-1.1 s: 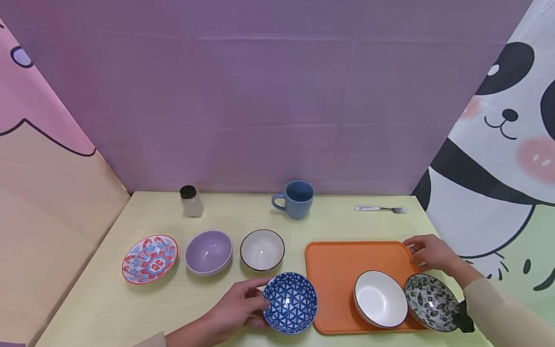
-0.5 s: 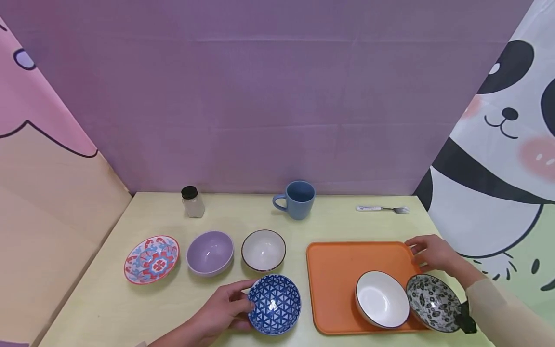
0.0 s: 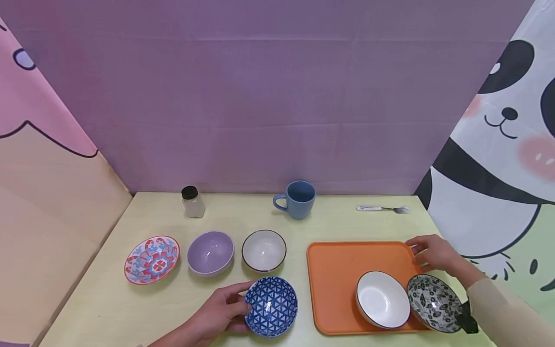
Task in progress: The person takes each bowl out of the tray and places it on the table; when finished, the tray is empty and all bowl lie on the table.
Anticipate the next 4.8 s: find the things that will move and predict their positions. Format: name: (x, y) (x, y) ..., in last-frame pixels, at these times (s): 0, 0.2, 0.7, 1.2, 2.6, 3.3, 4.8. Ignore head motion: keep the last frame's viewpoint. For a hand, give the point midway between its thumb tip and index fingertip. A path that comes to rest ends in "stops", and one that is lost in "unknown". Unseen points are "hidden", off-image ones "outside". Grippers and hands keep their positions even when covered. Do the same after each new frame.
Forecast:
blue triangle-patterned bowl: (271, 307) (270, 308) (269, 312) (263, 287) stops
left hand: (246, 293) (246, 294) (245, 293) (240, 286) (339, 269) (355, 280) (358, 290)

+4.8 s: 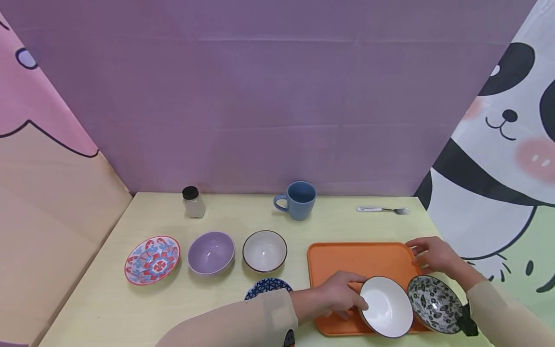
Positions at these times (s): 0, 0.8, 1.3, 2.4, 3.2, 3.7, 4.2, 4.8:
white bowl with dark rim: (386, 307) (383, 306) (379, 307) (318, 282) (258, 277) (226, 291) (207, 302) (204, 312)
left hand: (358, 291) (357, 289) (351, 289) (288, 266) (228, 265) (199, 279) (183, 294) (183, 304)

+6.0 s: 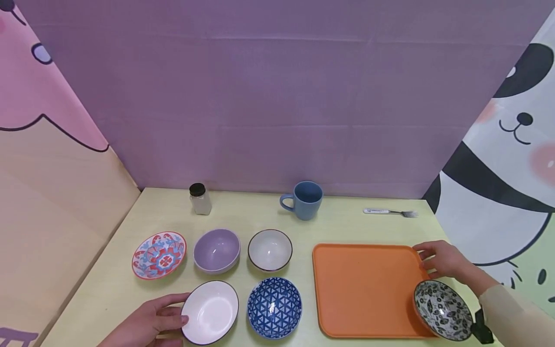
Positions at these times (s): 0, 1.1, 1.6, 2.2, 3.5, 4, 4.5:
left hand: (183, 304) (240, 264) (298, 272) (344, 274) (403, 299) (410, 303) (411, 302)

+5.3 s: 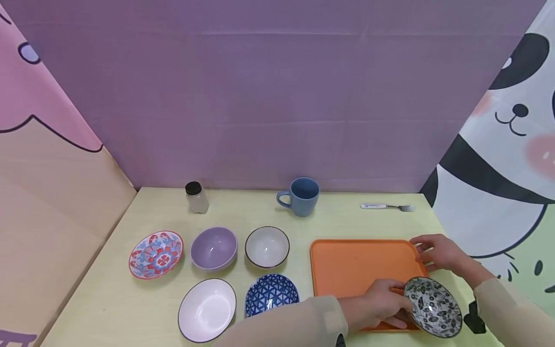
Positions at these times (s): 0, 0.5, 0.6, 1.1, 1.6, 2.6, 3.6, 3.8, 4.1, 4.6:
black and white floral bowl: (433, 307) (418, 309) (415, 309) (406, 310) (389, 299) (321, 264) (233, 258) (213, 262) (187, 268) (160, 283)
left hand: (402, 297) (388, 296) (386, 295) (377, 293) (358, 281) (291, 250) (204, 252) (182, 257) (156, 263) (126, 285)

